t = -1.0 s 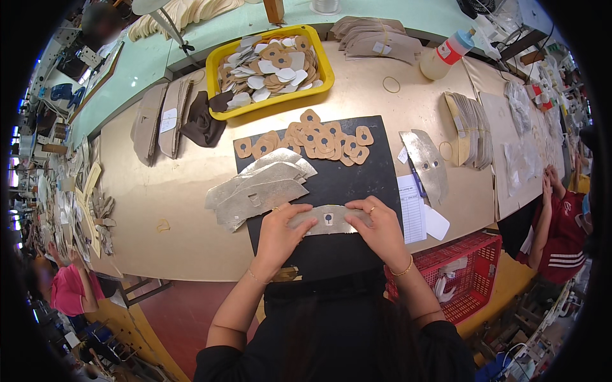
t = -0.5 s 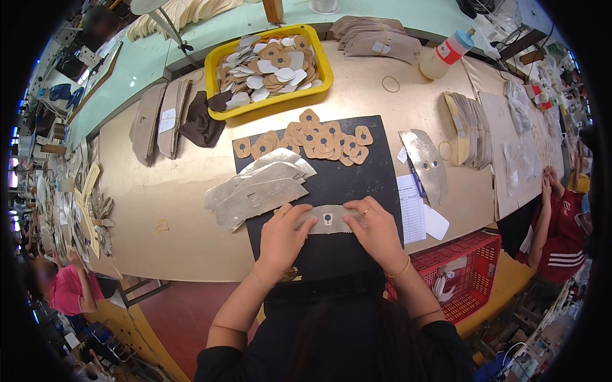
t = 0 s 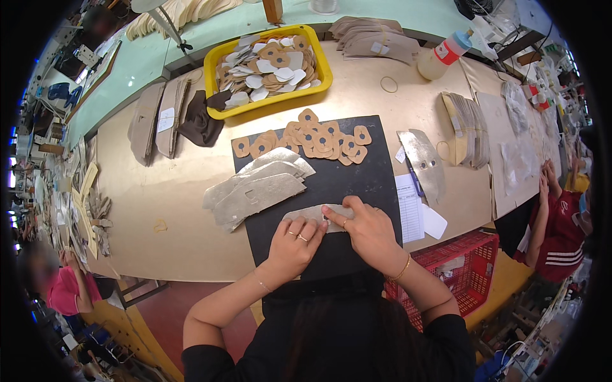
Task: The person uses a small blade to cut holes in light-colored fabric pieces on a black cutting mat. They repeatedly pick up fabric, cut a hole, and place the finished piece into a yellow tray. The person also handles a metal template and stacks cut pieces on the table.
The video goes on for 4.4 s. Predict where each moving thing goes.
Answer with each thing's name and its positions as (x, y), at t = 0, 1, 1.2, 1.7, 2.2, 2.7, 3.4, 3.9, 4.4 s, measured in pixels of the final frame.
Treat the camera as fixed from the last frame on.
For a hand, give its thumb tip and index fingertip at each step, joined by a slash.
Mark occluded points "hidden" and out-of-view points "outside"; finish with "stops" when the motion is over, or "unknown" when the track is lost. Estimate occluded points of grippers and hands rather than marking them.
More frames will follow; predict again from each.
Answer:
curved silver fabric piece: (323, 217) (420, 162) stops
curved silver fabric piece: (255, 196) (255, 195) (263, 207) (325, 272) (326, 271) (328, 235) (330, 230) (331, 229) (330, 225)
small brown and white patch with hole: (361, 135) (361, 136) (365, 137) (330, 219) stops
left hand: (315, 238)/(324, 223) (250, 209)/(244, 204) (253, 221)/(253, 215) (308, 272)/(310, 266) (313, 273)/(315, 265) (317, 244)/(313, 227) (319, 238)/(316, 221) (320, 236)/(316, 221) (319, 232)/(316, 217)
right hand: (352, 223)/(327, 210) (371, 145)/(360, 128) (375, 138)/(367, 127) (331, 216)/(329, 208) (332, 220)/(339, 205) (344, 230)/(345, 217) (346, 226)/(347, 215) (347, 226)/(349, 215) (345, 222)/(348, 208)

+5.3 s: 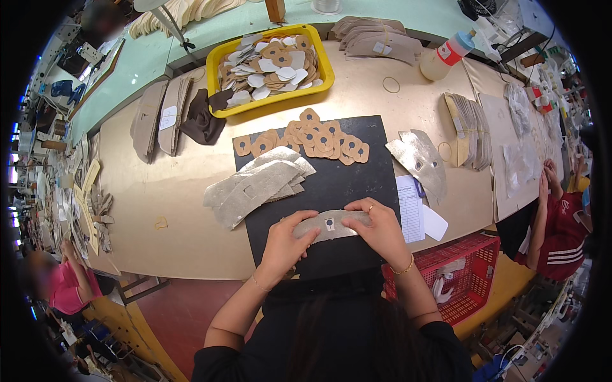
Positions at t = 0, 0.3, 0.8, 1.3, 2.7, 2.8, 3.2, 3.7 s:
curved silver fabric piece: (330, 224) (330, 224) (329, 224) (328, 222) (415, 170) stops
curved silver fabric piece: (252, 189) (252, 189) (252, 189) (252, 189) (247, 183) (255, 189) (331, 224) (339, 221)
small brown and white patch with hole: (361, 151) (361, 151) (361, 151) (361, 151) (361, 151) (350, 149) (329, 98) (330, 88)
left hand: (320, 231)/(317, 216) (320, 231)/(317, 216) (320, 230)/(317, 214) (318, 242)/(327, 228) (258, 206)/(250, 198) (261, 212)/(258, 205) (319, 231)/(313, 223) (337, 225)/(335, 211)

